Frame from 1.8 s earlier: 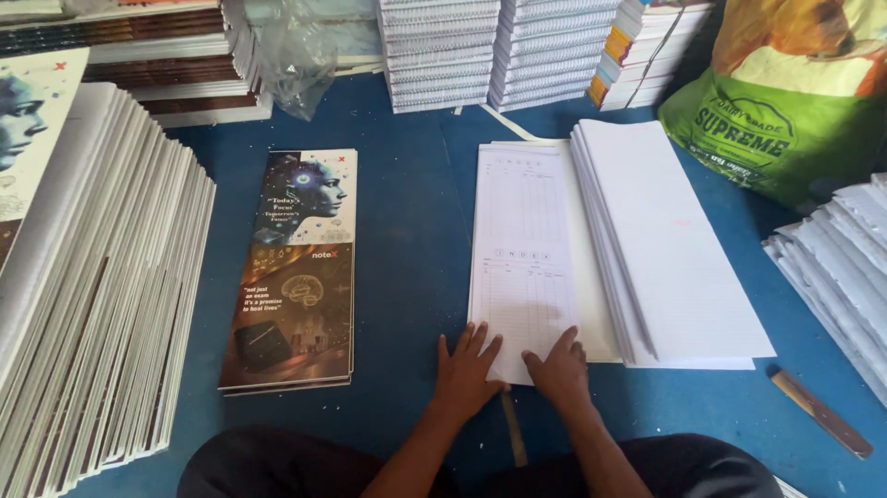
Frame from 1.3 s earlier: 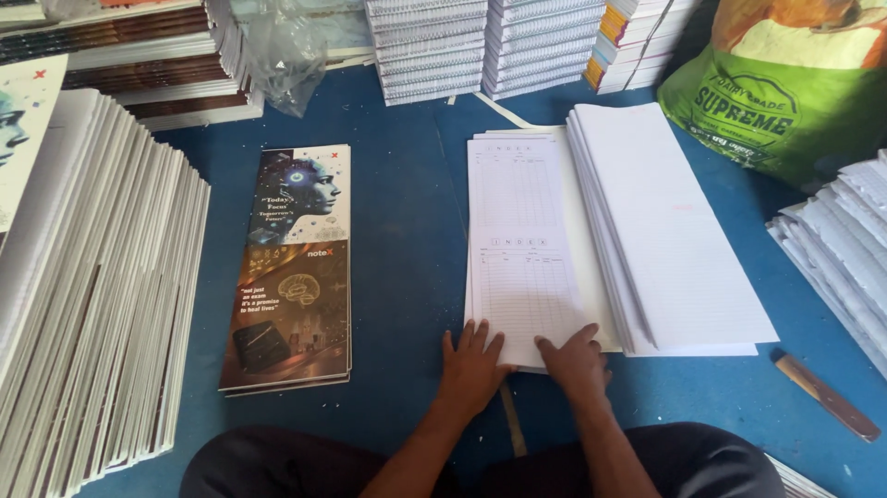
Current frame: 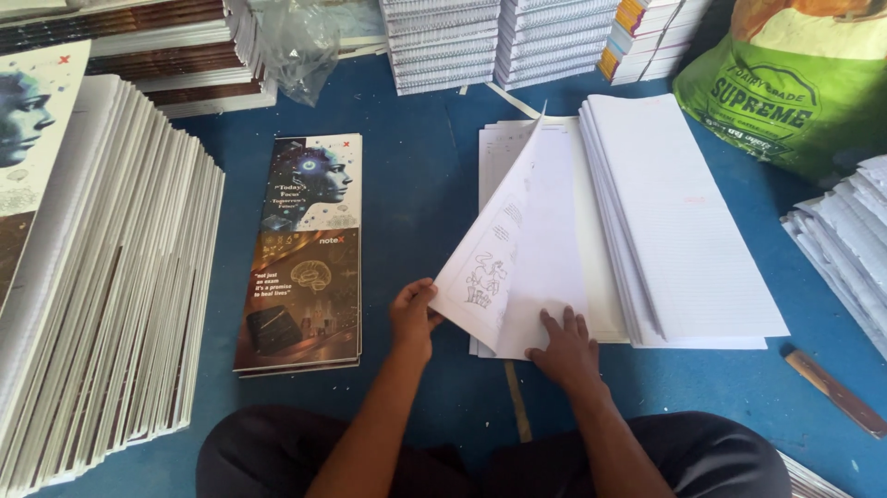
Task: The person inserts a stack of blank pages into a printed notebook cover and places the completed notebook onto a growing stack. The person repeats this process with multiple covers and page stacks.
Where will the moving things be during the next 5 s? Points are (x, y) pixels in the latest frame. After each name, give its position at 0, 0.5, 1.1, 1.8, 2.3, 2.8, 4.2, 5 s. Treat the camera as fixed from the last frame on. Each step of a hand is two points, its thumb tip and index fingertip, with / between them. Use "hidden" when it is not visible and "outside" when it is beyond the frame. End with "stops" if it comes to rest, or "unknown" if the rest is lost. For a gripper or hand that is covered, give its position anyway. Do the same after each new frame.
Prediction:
bunch of folded white printed sheets: (510, 249) (479, 241) (476, 244) (475, 246) (473, 246) (471, 244) (476, 261) (475, 262)
left hand: (434, 286)/(432, 279) (367, 319)/(368, 307) (381, 321)/(390, 317) (403, 318)/(409, 310) (395, 316)/(402, 308) (376, 320)/(384, 318) (391, 349)/(381, 349) (392, 344)/(381, 347)
right hand: (529, 354)/(546, 311) (528, 352)/(545, 309) (529, 330)/(554, 303) (403, 338)/(410, 323) (434, 310)/(434, 313) (580, 313)/(577, 319) (592, 337)/(602, 355) (570, 338)/(577, 343)

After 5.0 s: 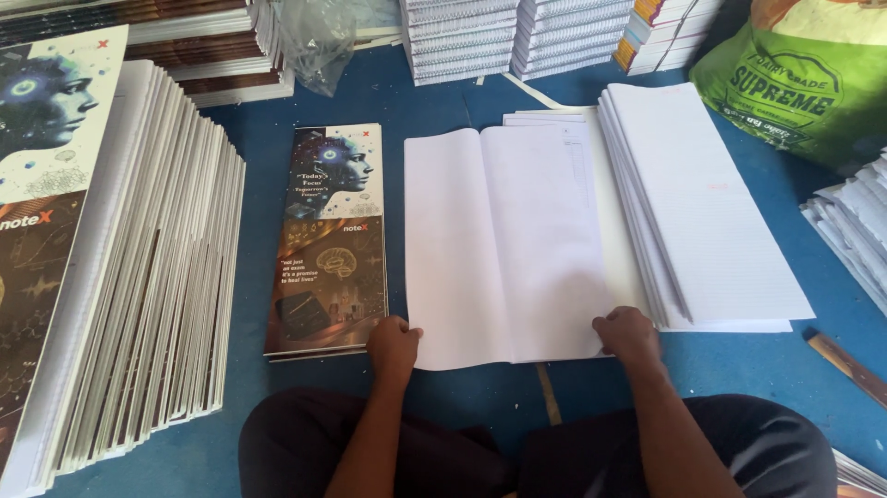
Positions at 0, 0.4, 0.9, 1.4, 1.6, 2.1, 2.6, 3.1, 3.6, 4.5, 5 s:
bunch of folded white printed sheets: (502, 249) (500, 250) (512, 248) (535, 235) (537, 235) (534, 235) (537, 230) (531, 221) (526, 220) (522, 207) (506, 110)
folded bundle of blank ruled pages: (701, 202) (701, 202) (701, 202) (701, 202) (701, 202) (718, 200) (696, 210) (693, 213) (676, 218) (666, 232) (657, 214)
left hand: (420, 331)/(409, 334) (403, 317)/(399, 325) (420, 319)/(414, 331) (419, 319)/(415, 313) (421, 319)/(419, 313) (421, 320)/(419, 315) (419, 318)/(420, 314) (416, 317)/(416, 313) (415, 316)/(415, 313) (417, 307)/(418, 308) (417, 293)/(416, 282)
right hand: (597, 323)/(604, 329) (602, 323)/(609, 325) (644, 277)/(666, 260) (680, 291)/(704, 261) (680, 290)/(704, 263) (683, 281)/(703, 263) (674, 266)/(697, 269) (691, 258)/(754, 266) (707, 261)/(733, 272) (694, 243)/(698, 252) (687, 223)/(690, 212)

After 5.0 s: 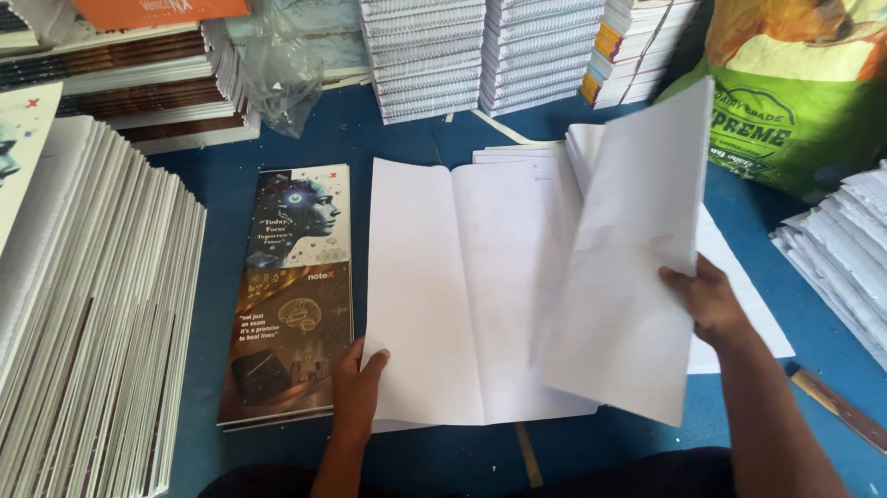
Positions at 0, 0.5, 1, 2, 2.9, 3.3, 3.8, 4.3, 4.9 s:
folded white index sheet: (467, 293) (459, 292) (489, 281) (503, 269) (506, 260) (504, 263) (504, 262) (504, 263) (497, 265)
folded bundle of blank ruled pages: (631, 256) (543, 287) (559, 264) (533, 84) hidden hidden hidden hidden hidden
left hand: (386, 352)/(386, 339) (424, 323)/(422, 298) (522, 337)/(522, 330) (446, 237)/(432, 211) (446, 229)/(429, 199) (439, 219)/(442, 199) (438, 217)/(435, 197) (440, 219)/(443, 199) (460, 227)/(461, 228)
right hand: (660, 268)/(662, 255) (570, 291)/(573, 276) (546, 292)/(544, 277) (550, 274)/(536, 259) (549, 278)/(534, 268) (546, 284)/(534, 269) (547, 285)/(535, 271) (547, 286)/(534, 276) (541, 295)/(528, 284)

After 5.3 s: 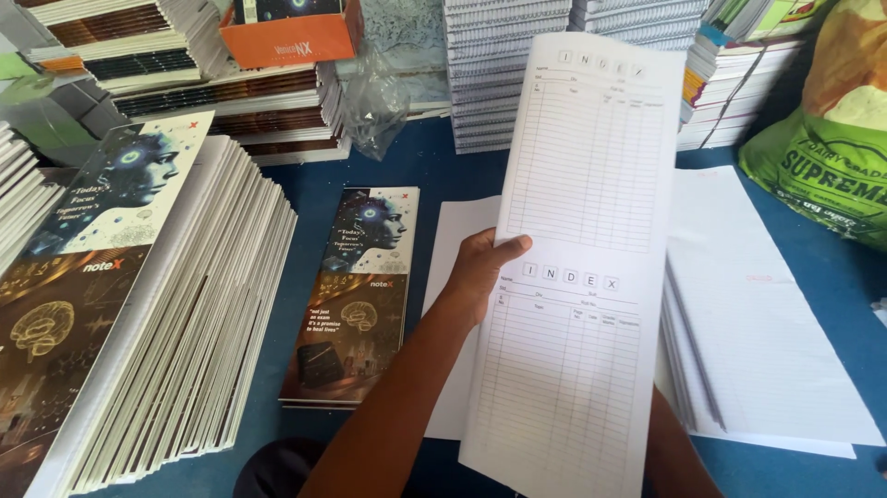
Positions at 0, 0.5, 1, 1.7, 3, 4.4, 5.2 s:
folded white index sheet: (572, 274) (591, 284) (584, 288) (552, 313) (581, 315) (575, 324) (571, 323)
left hand: (530, 244)/(532, 245) (545, 258)/(550, 254) (534, 259)/(547, 256) (516, 268)/(518, 269) (433, 338)/(435, 347) (386, 350)/(376, 312) (396, 377)/(389, 328)
right hand: (629, 306)/(598, 297) (626, 300)/(599, 291) (624, 300)/(601, 290) (585, 316)/(601, 293) (610, 353)/(616, 342) (602, 361)/(605, 351) (598, 359)/(600, 345)

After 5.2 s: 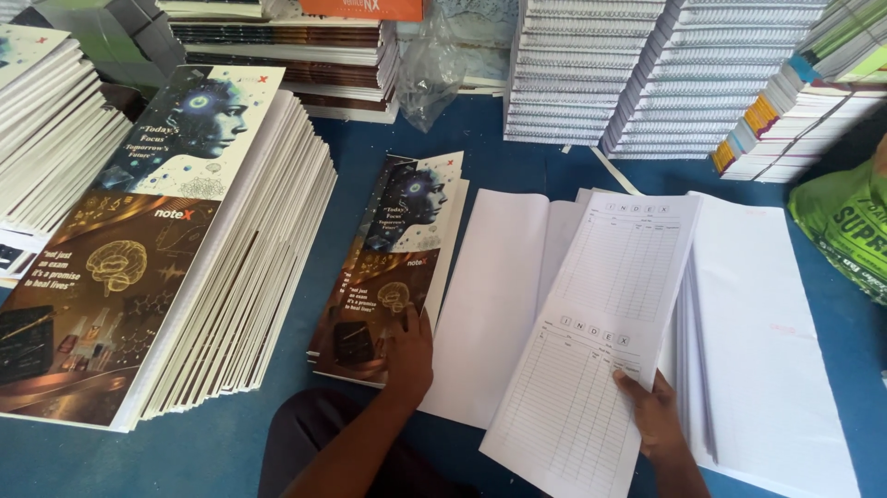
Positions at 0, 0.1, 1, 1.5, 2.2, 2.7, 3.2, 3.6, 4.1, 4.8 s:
folded white index sheet: (596, 336) (596, 337) (642, 337) (612, 330) (658, 191) (687, 160) hidden hidden hidden hidden
printed noteX notebook cover: (394, 263) (393, 263) (487, 282) (518, 288) (588, 317) (596, 313) (595, 298) stops
left hand: (418, 357)/(419, 310) (421, 359)/(416, 306) (512, 384)/(500, 312) (530, 376)/(539, 331) (606, 464)/(628, 396) (540, 299)/(530, 268) (531, 289)/(526, 259) (531, 288)/(529, 257) stops
right hand: (618, 376)/(620, 363) (618, 376)/(621, 362) (666, 373)/(667, 361) (626, 359)/(628, 346) (618, 353)/(616, 336) (636, 352)/(629, 340) (626, 361)/(622, 347) (628, 362)/(623, 351) (635, 361)/(625, 353) (624, 381)/(639, 367)

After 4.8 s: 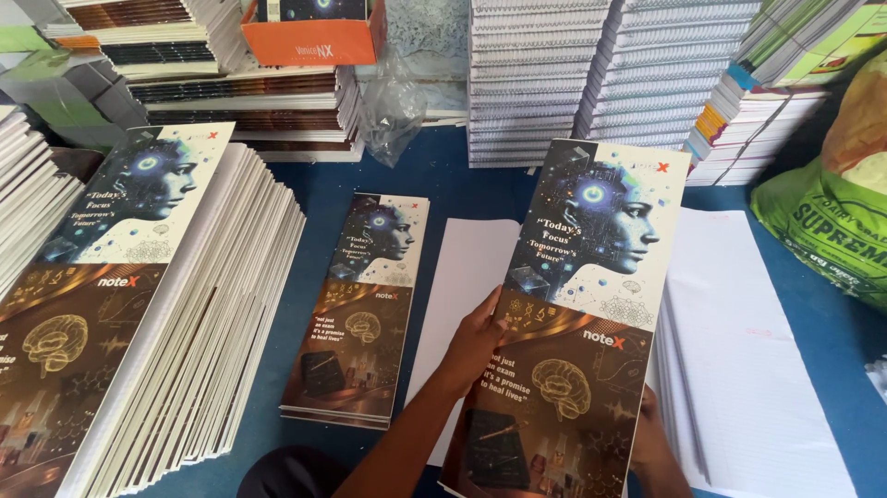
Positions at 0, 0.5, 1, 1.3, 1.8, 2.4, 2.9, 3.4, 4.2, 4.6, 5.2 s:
printed noteX notebook cover: (574, 318) (571, 321) (544, 346) (544, 351) (538, 347) (404, 255) (146, 260) (96, 300) (102, 301) (96, 303) (126, 295)
left hand: (502, 318)/(502, 285) (513, 339)/(499, 293) (501, 358)/(489, 323) (502, 370)/(492, 334) (492, 352)/(491, 323) (361, 232)/(370, 203) (79, 251)/(88, 211) (31, 299)/(36, 268) (51, 293)/(58, 313) (22, 296)/(42, 318) (43, 299)/(41, 304)
right hand: (613, 399)/(628, 383) (615, 395)/(610, 383) (576, 392)/(572, 373) (594, 378)/(577, 374) (577, 385)/(576, 384) (454, 288)/(454, 280) (197, 285)/(212, 271) (132, 322)/(152, 308) (134, 320)/(159, 305) (128, 326)/(196, 315) (193, 303)/(210, 319)

